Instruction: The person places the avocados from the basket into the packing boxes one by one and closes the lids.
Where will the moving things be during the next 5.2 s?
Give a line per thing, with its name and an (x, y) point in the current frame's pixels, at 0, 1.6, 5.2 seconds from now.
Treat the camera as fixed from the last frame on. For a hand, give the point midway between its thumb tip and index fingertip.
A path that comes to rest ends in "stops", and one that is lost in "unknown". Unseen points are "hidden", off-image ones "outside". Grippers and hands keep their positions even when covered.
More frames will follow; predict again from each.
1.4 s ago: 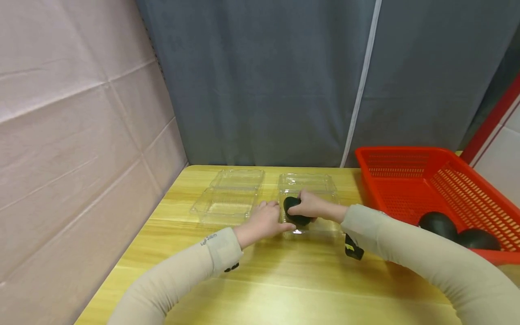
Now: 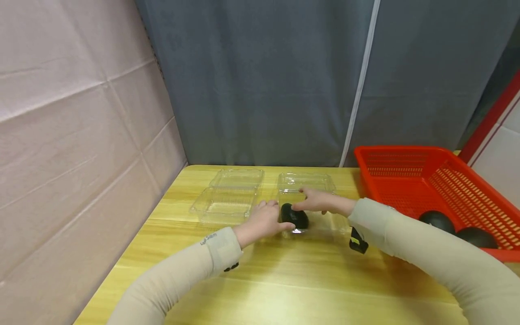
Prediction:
dark green avocado: (436, 223) (436, 223) (386, 156)

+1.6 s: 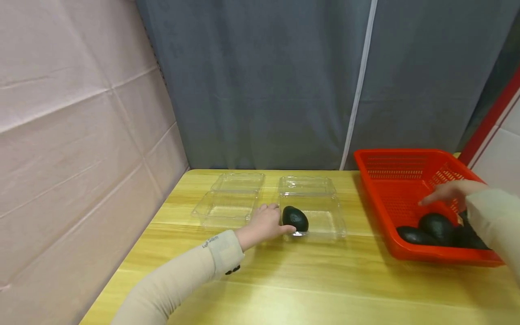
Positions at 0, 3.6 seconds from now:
dark green avocado: (436, 227) (384, 158)

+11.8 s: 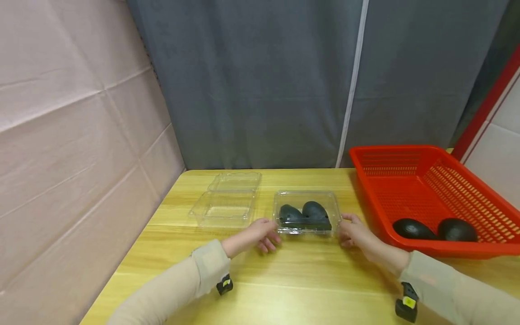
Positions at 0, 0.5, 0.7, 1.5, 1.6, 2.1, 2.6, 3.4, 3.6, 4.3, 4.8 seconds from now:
dark green avocado: (292, 218) (292, 218) (292, 218) (292, 218) (292, 218) (292, 218) (292, 218) (291, 215) (291, 212) (291, 190) (291, 182)
dark green avocado: (316, 216) (316, 216) (316, 216) (316, 216) (316, 216) (316, 216) (316, 216) (317, 215) (316, 212) (314, 190) (315, 182)
clear plastic clamshell box: (306, 213) (306, 213) (306, 213) (307, 213) (307, 213) (307, 213) (307, 213) (307, 211) (306, 209) (305, 189) (306, 180)
left hand: (278, 232) (279, 235) (279, 236) (278, 234) (277, 230) (288, 221) (307, 230) (307, 229) (307, 225) (307, 200) (306, 190)
right hand: (341, 224) (339, 226) (339, 225) (341, 224) (345, 223) (340, 218) (362, 215) (376, 214) stops

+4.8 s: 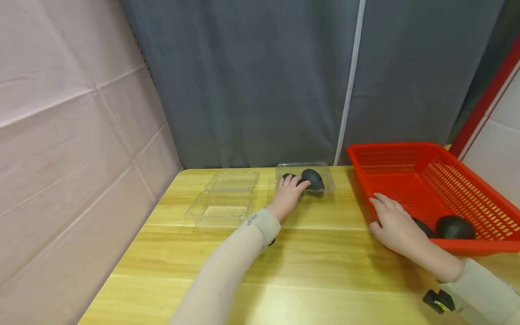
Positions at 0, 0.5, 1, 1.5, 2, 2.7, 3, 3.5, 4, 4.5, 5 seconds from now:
clear plastic clamshell box: (223, 200) (223, 200) (223, 200) (223, 200) (223, 200) (228, 205) (232, 211) (236, 217) (253, 215) (284, 213) (294, 213)
left hand: (304, 188) (303, 184) (302, 175) (227, 172) (205, 192) (208, 207) (208, 205) (209, 207) (224, 208) (254, 207) (263, 206)

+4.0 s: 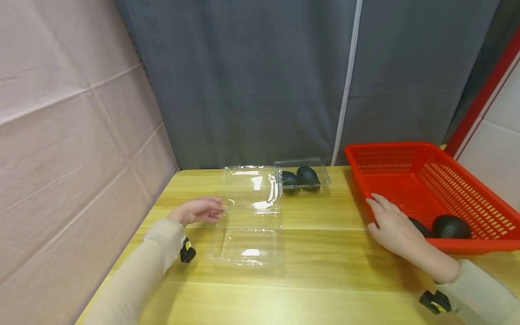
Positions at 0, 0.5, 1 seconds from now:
clear plastic clamshell box: (251, 217) (282, 214) (292, 214)
left hand: (221, 209) (252, 208) (261, 207)

